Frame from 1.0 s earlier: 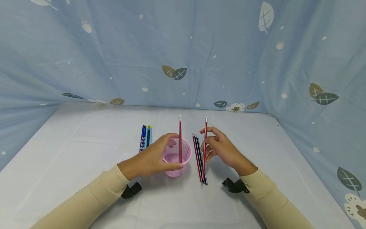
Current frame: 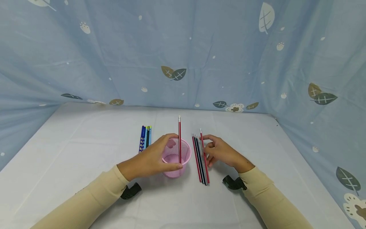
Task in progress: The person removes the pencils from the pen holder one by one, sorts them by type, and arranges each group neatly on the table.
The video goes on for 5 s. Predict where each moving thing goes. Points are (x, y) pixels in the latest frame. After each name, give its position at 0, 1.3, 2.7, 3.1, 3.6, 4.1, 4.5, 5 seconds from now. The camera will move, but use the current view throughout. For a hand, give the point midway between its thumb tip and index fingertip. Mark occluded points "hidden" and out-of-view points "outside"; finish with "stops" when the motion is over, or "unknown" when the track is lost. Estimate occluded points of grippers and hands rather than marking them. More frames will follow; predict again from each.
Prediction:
red pencil with white eraser: (180, 142) (180, 142) (180, 142) (180, 142) (180, 142) (184, 141) (185, 138) (200, 130)
right hand: (199, 145) (199, 148) (184, 135) (179, 138) (178, 139) (182, 138) (185, 137) (200, 123)

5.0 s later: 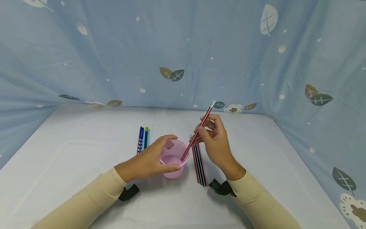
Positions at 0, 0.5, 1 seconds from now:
red pencil with white eraser: (198, 131) (204, 130) (203, 144)
right hand: (198, 124) (204, 118) (200, 130)

